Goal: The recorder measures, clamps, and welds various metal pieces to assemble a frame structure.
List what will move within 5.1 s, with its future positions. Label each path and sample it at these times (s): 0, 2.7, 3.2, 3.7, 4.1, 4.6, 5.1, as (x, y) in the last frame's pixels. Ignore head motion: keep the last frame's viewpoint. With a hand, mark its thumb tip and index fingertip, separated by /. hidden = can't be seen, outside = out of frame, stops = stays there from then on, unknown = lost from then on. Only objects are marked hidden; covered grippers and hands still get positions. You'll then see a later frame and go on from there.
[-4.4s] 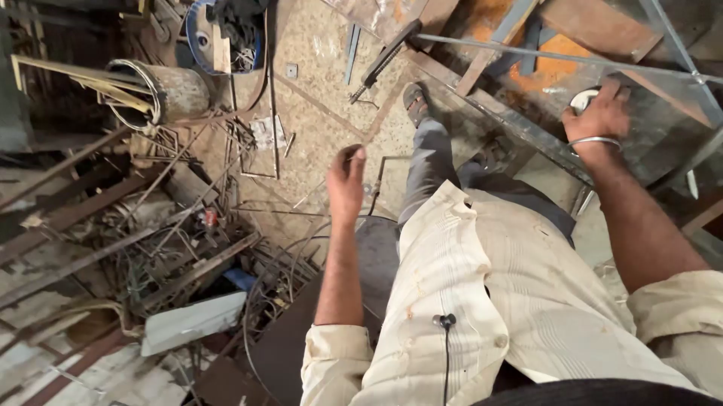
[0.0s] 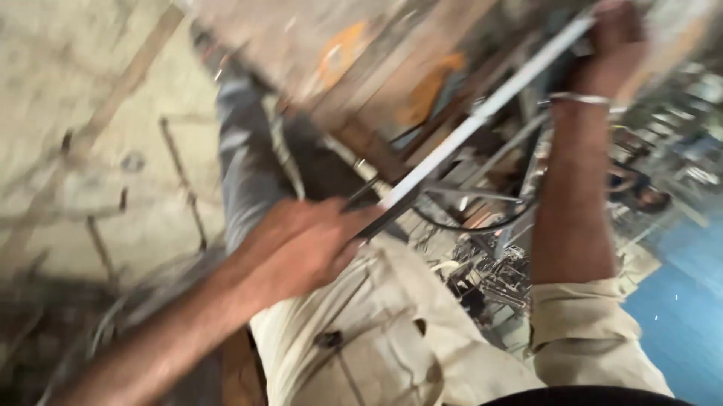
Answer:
blue and white tape measure: (595, 25) (486, 146) (490, 150) (441, 204) (397, 252) (400, 92) outside
left hand: (350, 245)/(384, 202) (374, 226)/(409, 214) (375, 240)/(374, 245) (414, 229)/(397, 185) (451, 308)/(405, 222) (184, 299)/(137, 252) (210, 186)/(194, 156)

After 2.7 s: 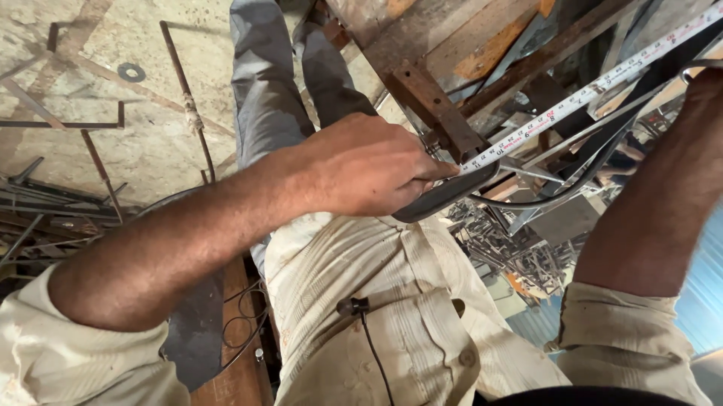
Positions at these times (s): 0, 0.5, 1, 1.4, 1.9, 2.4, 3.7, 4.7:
blue and white tape measure: (599, 88) (601, 96) (512, 177) (456, 228) outside outside stops
left hand: (412, 181)/(454, 169) (411, 197)/(408, 203) (476, 195)/(461, 133) (550, 329)/(511, 203) (166, 284)/(89, 212) (207, 114)/(184, 66) unknown

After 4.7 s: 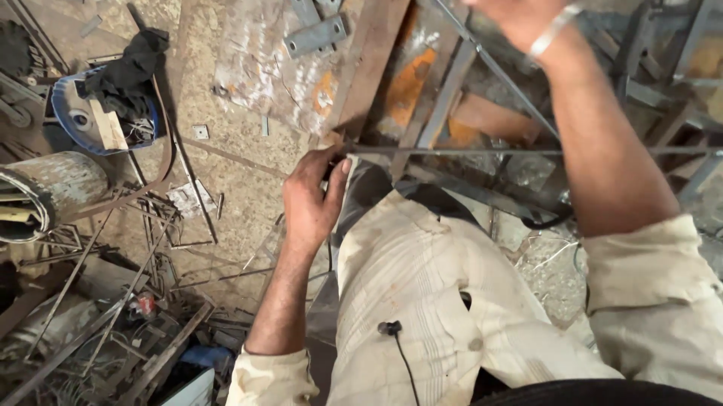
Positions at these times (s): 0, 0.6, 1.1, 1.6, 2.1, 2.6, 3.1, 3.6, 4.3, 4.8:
left hand: (346, 161)/(340, 144) (383, 177)/(376, 156) (383, 192)/(376, 175) (374, 117)/(380, 121) (385, 94)/(385, 91) (390, 89)/(392, 89) (380, 107)/(384, 106) (386, 80)/(378, 68) (395, 100)/(387, 88) (393, 107)/(382, 99)
right hand: (474, 0)/outside (535, 163)/(542, 152) (487, 172)/(491, 157) (504, 179)/(509, 166) (480, 183)/(484, 166) (461, 179)/(464, 162) (461, 178)/(464, 162) (457, 179)/(460, 161) (423, 161)/(430, 150) (408, 128)/(402, 130)

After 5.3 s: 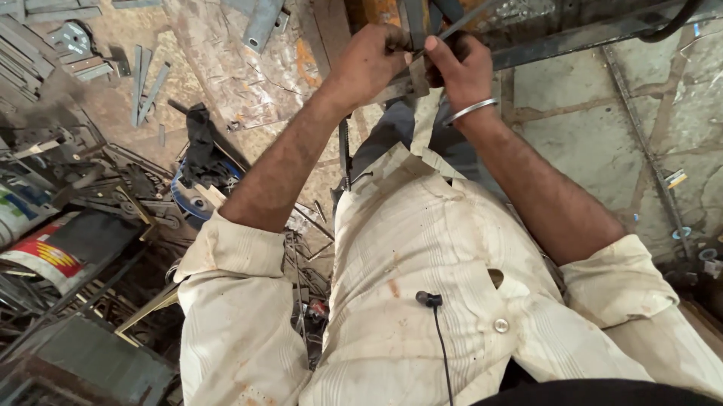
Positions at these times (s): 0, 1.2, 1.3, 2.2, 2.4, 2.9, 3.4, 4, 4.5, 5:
left hand: (410, 55)/(408, 50) (394, 36)/(405, 26) (393, 34)/(404, 24) (383, 7)/outside outside/(389, 1) outside outside outside/(381, 3) (375, 4)/(384, 2) (374, 2)/outside
right hand: (431, 39)/(434, 54) (427, 42)/(431, 48) (425, 44)/(427, 51) (414, 15)/(423, 33) (411, 1)/(418, 26) outside/(407, 19) outside/(403, 17) (397, 9)/(396, 39) (396, 19)/(394, 46) (397, 16)/(402, 50)

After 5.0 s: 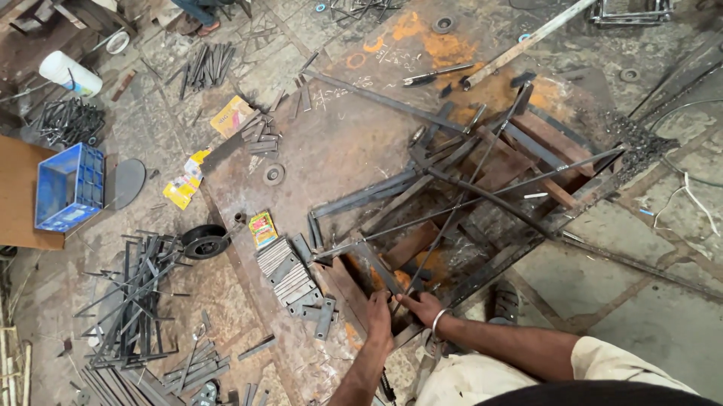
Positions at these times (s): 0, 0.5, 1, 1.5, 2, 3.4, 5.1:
left hand: (384, 294)/(389, 290) (385, 296)/(391, 295) (392, 295)/(394, 291) (383, 298)/(389, 297) (385, 298)/(391, 296) (385, 300)/(393, 301) (386, 309)/(391, 308)
right hand: (398, 297)/(411, 312) (397, 295)/(406, 311) (426, 305)/(411, 299) (420, 324)/(403, 298) (416, 318)/(395, 296) (398, 296)/(407, 302) (447, 218)/(456, 210)

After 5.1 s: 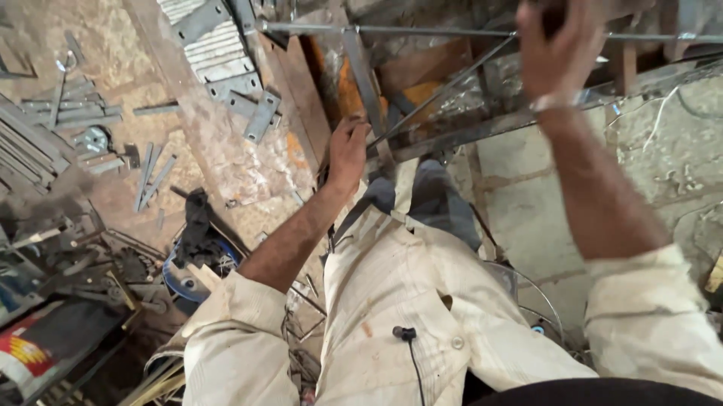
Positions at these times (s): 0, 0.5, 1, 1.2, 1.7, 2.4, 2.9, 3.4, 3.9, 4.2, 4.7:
black MIG welding torch: hidden hidden hidden (707, 81) (493, 170) (466, 164) (464, 167) (464, 166) (464, 166) (465, 167) (475, 156)
left hand: (365, 125)/(370, 124) (358, 119)/(363, 119) (363, 115)/(367, 114) (364, 111)/(368, 112) (372, 112)/(376, 115) (373, 113)/(377, 120) (375, 114)/(382, 117) (375, 112)/(382, 112) (377, 112)/(379, 115) (376, 112)/(379, 116) (376, 112)/(380, 124)

